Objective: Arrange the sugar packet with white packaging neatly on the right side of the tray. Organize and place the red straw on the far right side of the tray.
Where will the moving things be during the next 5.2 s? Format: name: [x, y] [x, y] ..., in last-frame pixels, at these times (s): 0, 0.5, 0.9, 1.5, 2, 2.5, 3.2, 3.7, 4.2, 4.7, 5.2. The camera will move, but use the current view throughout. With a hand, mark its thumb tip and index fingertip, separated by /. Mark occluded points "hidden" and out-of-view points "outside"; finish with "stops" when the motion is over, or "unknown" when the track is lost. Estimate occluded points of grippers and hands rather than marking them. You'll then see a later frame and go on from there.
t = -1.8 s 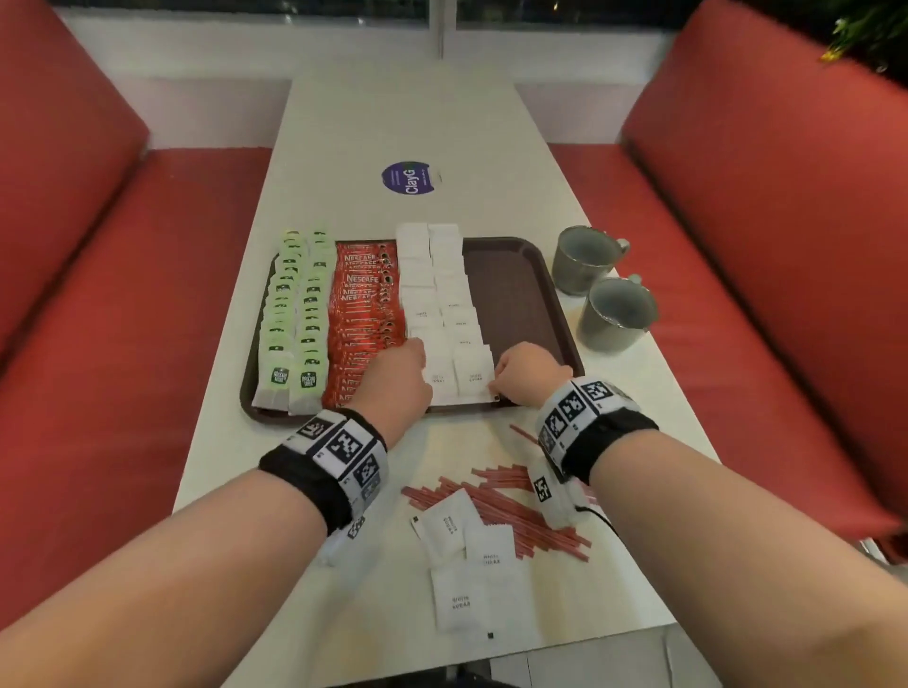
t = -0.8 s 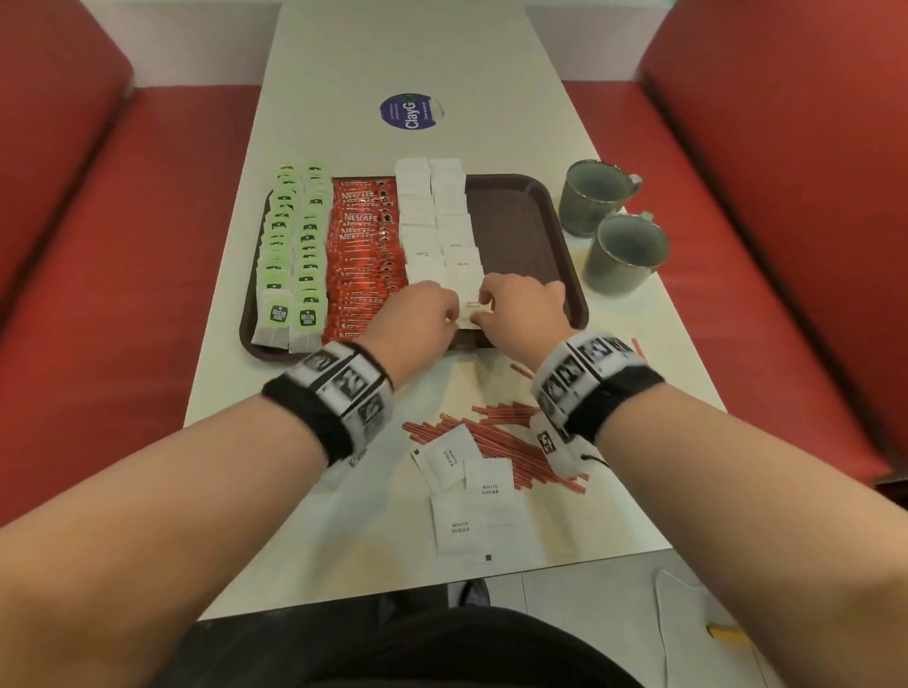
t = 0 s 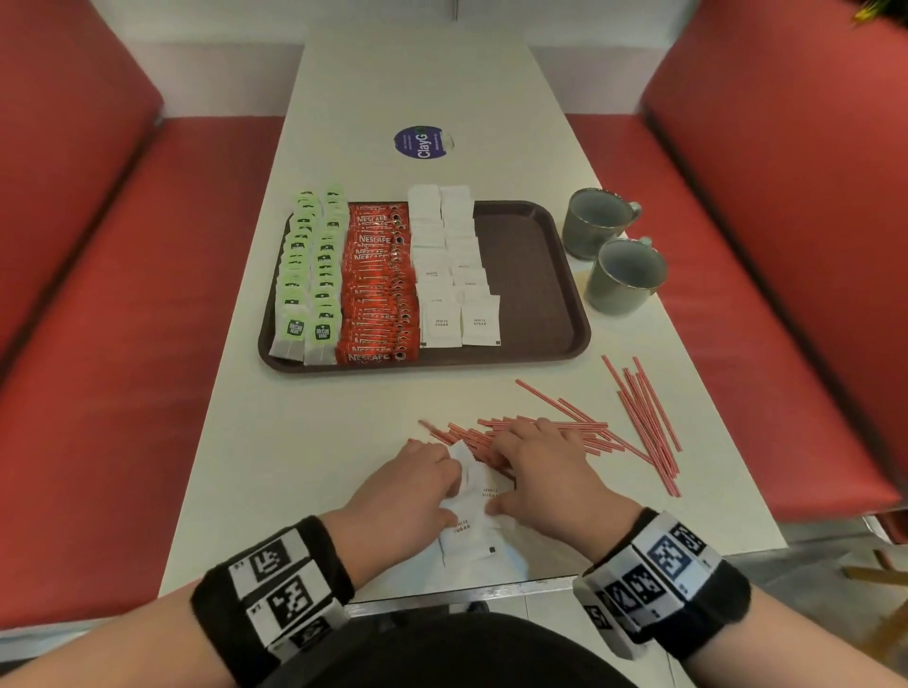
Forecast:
white sugar packet: [465, 531] [412, 474] [387, 427] [391, 438] [400, 354] [443, 332] stops
white sugar packet: [495, 491] [492, 484] [503, 488] [501, 479] [553, 365] [481, 329] stops
white sugar packet: [463, 468] [449, 471] [449, 471] [449, 471] [449, 471] [449, 471] [457, 473] [439, 444] [451, 327] [459, 315] [482, 306]
bunch of red straws: [478, 443] [478, 443] [478, 443] [478, 443] [478, 443] [478, 443] [478, 443] [478, 443] [478, 443] [478, 443] [489, 471]
left hand: [463, 510]/[459, 485] [404, 449]/[403, 455] [372, 407]/[369, 412] [377, 416]/[375, 421] [384, 337]/[385, 341] [427, 299]/[439, 303] [447, 487]/[487, 440] [439, 434]/[437, 434] [373, 407]/[370, 390] [335, 441]/[337, 434] [467, 470]/[481, 433]
right hand: [480, 504]/[494, 462] [489, 487]/[500, 447] [531, 440]/[527, 435] [496, 493]/[507, 455] [565, 370]/[557, 368] [492, 312]/[485, 309] [562, 480]/[565, 487] [549, 503]/[550, 486] [466, 321]/[462, 323] [449, 321]/[458, 297] [617, 398]/[669, 414]

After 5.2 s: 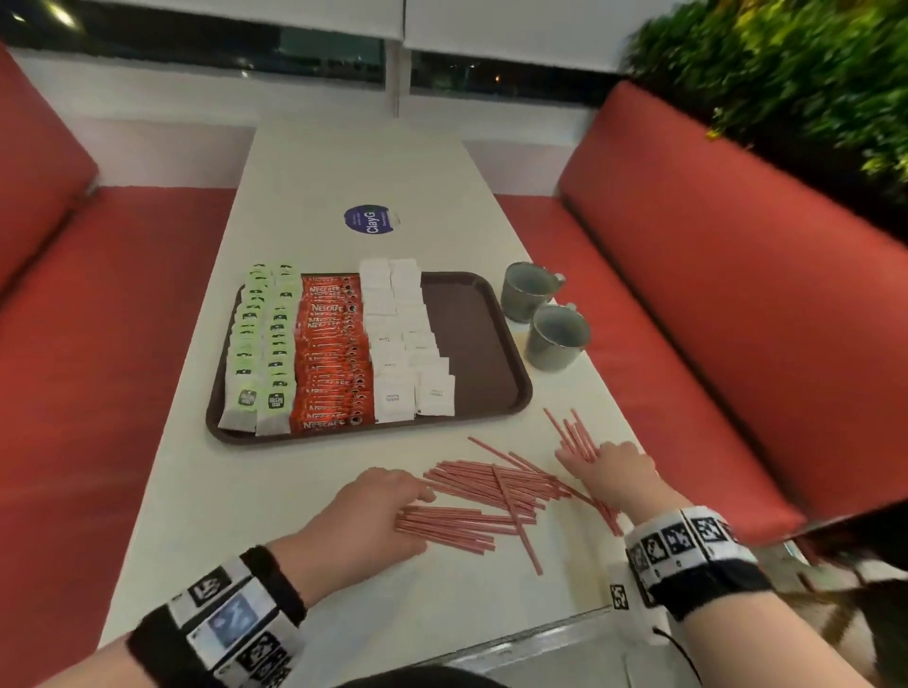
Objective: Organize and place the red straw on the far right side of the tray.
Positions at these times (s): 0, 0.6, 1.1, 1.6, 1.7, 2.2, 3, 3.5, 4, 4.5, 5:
bunch of red straws: [499, 485] [487, 487] [478, 469] [470, 464] [468, 462] [489, 407] [513, 316] [490, 347] [469, 348] [463, 324] [465, 281]
bunch of red straws: [448, 528] [462, 537] [440, 543] [436, 541] [436, 540] [443, 536] [430, 535] stops
left hand: [425, 531]/[438, 492] [443, 505]/[467, 504] [443, 509]/[459, 504] [437, 541]/[457, 535] [442, 512]/[459, 509] [451, 479]/[457, 465] [500, 375]/[525, 397] [479, 360]/[499, 364] [455, 372]/[475, 374] [412, 358]/[455, 358] [340, 363]/[356, 370]
right hand: [558, 447]/[604, 458] [509, 488]/[510, 471] [502, 475]/[496, 457] [500, 455]/[489, 450] [499, 457]/[489, 452] [491, 423]/[491, 422] [475, 333]/[492, 342] [456, 340]/[474, 324] [444, 339]/[443, 365] [428, 328]/[429, 339] [460, 297]/[459, 301]

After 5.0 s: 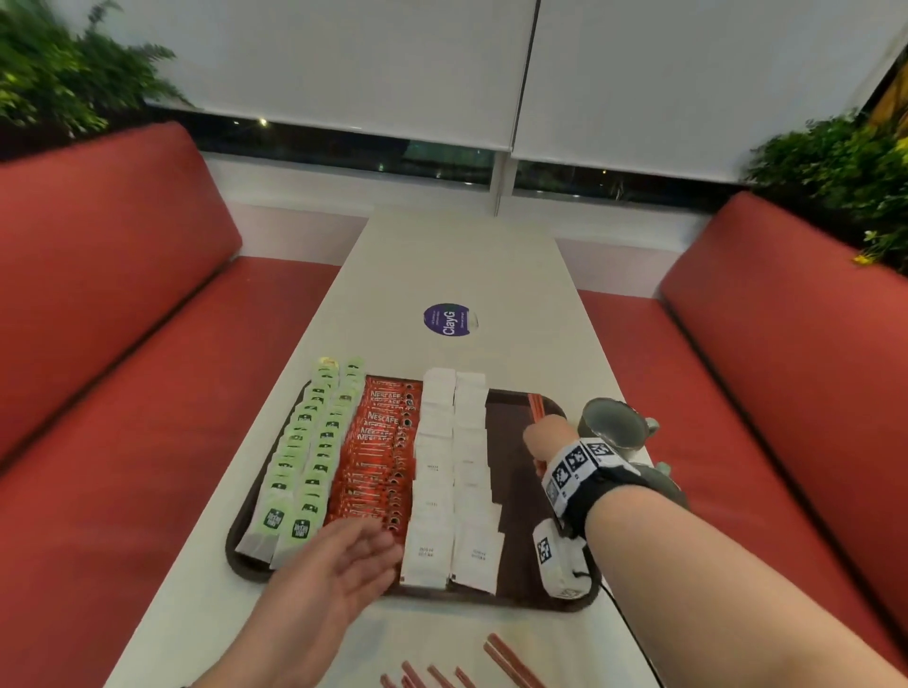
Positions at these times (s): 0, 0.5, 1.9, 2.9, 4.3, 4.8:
bunch of red straws: [538, 414] [525, 421] [535, 452] stops
bunch of red straws: [440, 677] [440, 677] [458, 634] [459, 618] [449, 631] [448, 622]
left hand: [370, 518]/[388, 527] [294, 568]/[314, 574] outside/[458, 685] [463, 676]/[454, 664] outside outside
right hand: [529, 434]/[528, 435] [522, 446]/[533, 425] outside [499, 684]/[495, 665] outside/[497, 681] outside/[488, 672]

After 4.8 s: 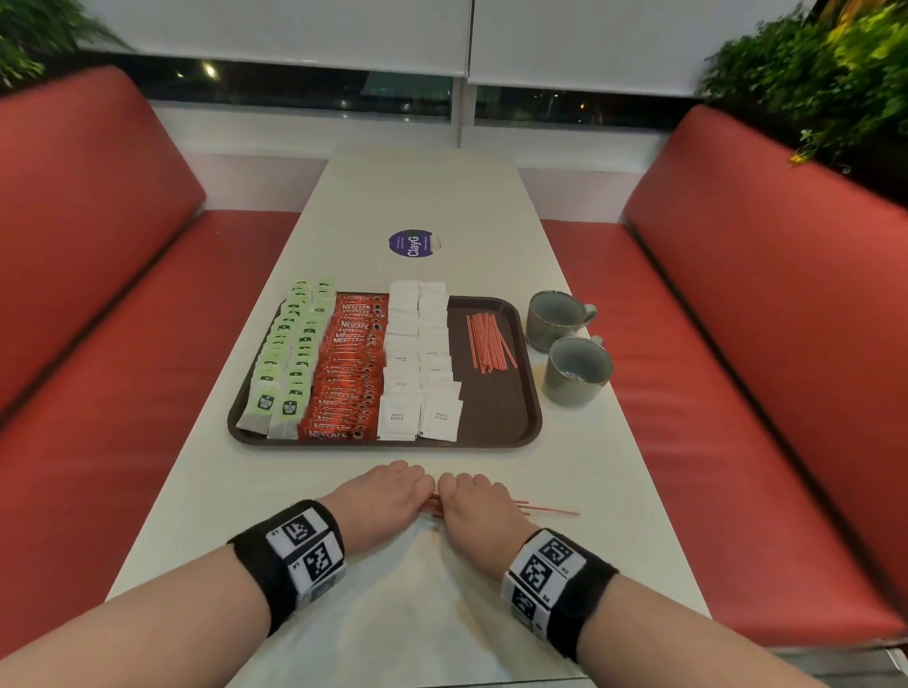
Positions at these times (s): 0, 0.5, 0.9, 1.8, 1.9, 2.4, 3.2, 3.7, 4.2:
bunch of red straws: [434, 505] [441, 486] [488, 533] [467, 446] [477, 382] [504, 308] [445, 345] [444, 323] [477, 338]
left hand: [412, 505]/[407, 514] [425, 480]/[425, 478] [414, 474]/[419, 443] [393, 456]/[395, 458] [415, 428]/[426, 449] [450, 371]/[502, 410] [431, 337]/[461, 345] [409, 342]/[455, 355] [445, 293]/[458, 318]
right hand: [454, 494]/[450, 491] [457, 494]/[451, 494] [490, 521]/[481, 516] [460, 478]/[465, 472] [461, 416]/[452, 404] [476, 306]/[475, 302] [403, 334]/[413, 331] [423, 326]/[421, 329] [490, 322]/[497, 325]

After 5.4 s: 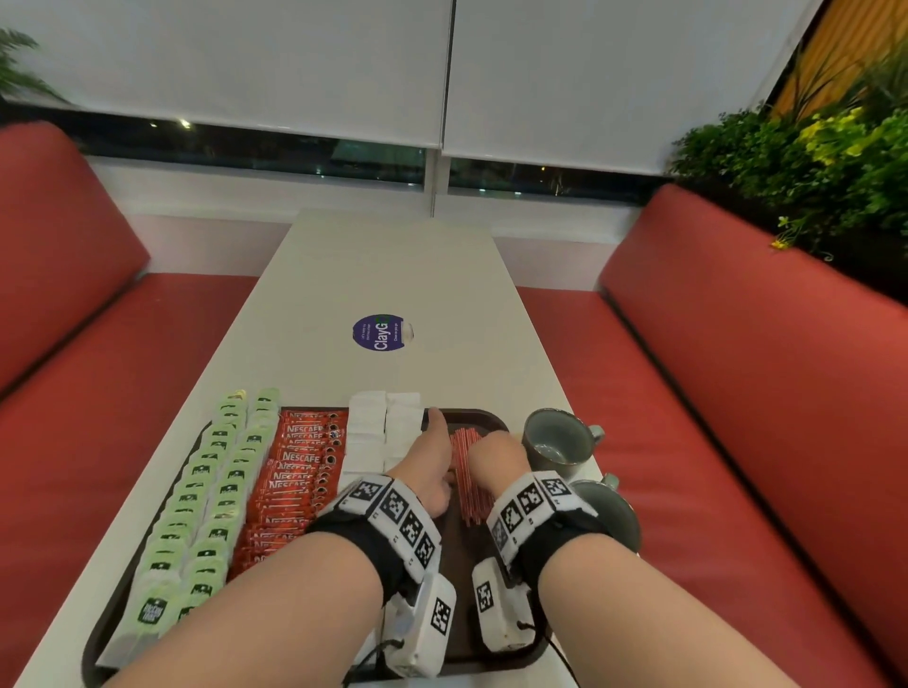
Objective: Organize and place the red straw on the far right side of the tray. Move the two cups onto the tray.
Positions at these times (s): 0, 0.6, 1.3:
bunch of red straws: [471, 475] [493, 481] [493, 481]
bunch of red straws: [465, 475] [487, 481] [487, 481]
left hand: [438, 404]/[467, 441] [473, 442]/[488, 445] [533, 373]/[548, 415]
right hand: [483, 445]/[479, 450] [626, 637]/[626, 613] [566, 560]/[603, 524]

